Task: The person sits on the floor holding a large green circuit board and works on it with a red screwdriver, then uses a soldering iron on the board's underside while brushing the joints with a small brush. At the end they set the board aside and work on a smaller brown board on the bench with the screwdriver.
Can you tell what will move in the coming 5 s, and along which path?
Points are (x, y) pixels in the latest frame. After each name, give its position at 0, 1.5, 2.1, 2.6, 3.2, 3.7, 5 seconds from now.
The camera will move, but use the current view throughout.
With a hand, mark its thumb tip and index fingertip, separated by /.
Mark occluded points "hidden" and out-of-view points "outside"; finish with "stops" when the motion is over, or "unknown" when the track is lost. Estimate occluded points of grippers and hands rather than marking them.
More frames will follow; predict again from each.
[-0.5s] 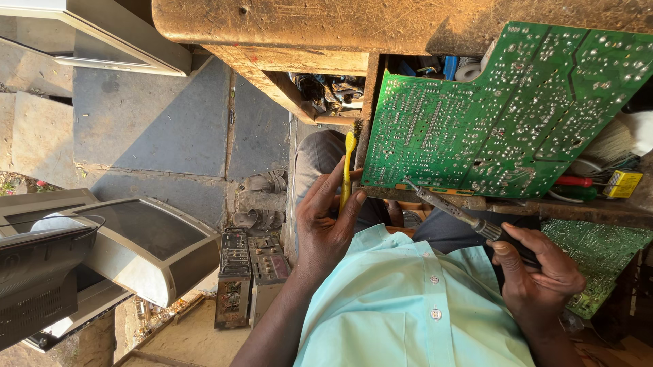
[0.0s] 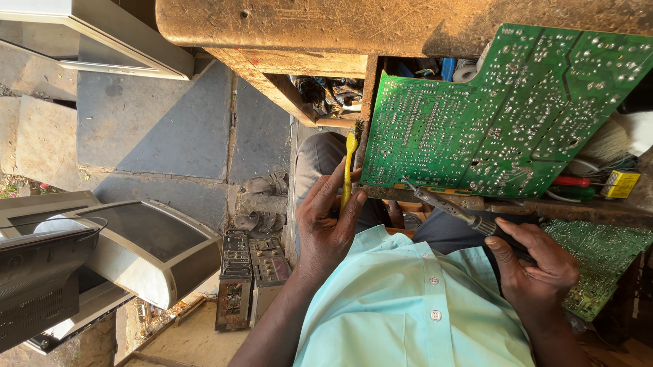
small yellow brush: (349, 163) (397, 205) (337, 166) (344, 151) (345, 153) (412, 195) (408, 211)
soldering iron: (480, 224) (533, 235) (528, 237) (525, 238) (519, 235) (546, 235) hidden
left hand: (361, 194)/(349, 157) (377, 246)/(395, 206) (339, 203)/(329, 165) (361, 181)/(340, 142) (364, 181)/(342, 142) (396, 233)/(425, 202) (417, 252)/(423, 209)
right hand: (489, 237)/(504, 220) (553, 252)/(554, 244) (547, 247)/(549, 241) (545, 250)/(551, 242) (535, 248)/(542, 237) (568, 250)/(567, 243) outside

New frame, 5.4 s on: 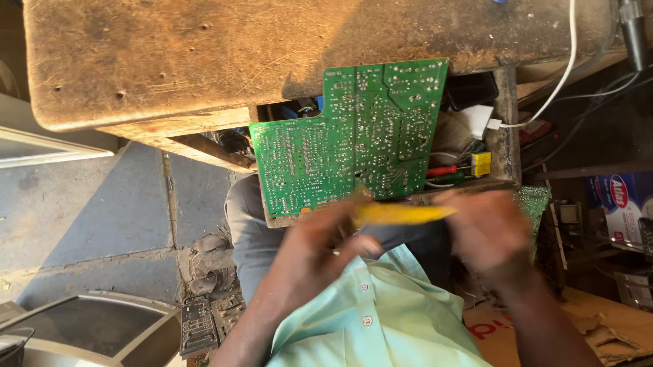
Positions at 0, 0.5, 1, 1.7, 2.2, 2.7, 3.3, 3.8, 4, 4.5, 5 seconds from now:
large circuit board, green underside and brown top: (349, 143) (357, 139) (369, 104) (325, 53) (351, 4) (281, 38) (293, 17) (295, 13) stops
small yellow brush: (403, 214) (459, 133) (453, 121) stops
red screwdriver: (444, 170) (444, 170) hidden hidden hidden (434, 171) (430, 175) (392, 121) (372, 113) stops
left hand: (371, 251)/(365, 204) (280, 203)/(267, 184) (240, 163)/(238, 113) (343, 177)/outside (360, 44)/outside (367, 71)/(379, 21) (339, 88)/(343, 45) (337, 80)/(330, 59) (338, 82)/(327, 65) (335, 74)/(334, 63) (337, 75)/(335, 63)
right hand: (450, 206)/(447, 199) (432, 154)/(471, 115) (426, 130)/(441, 101) (396, 129)/(371, 104) (383, 123)/(373, 109) (447, 176)/(443, 162) (439, 177)/(426, 166) (392, 137)/(407, 119) (369, 127)/(382, 110) stops

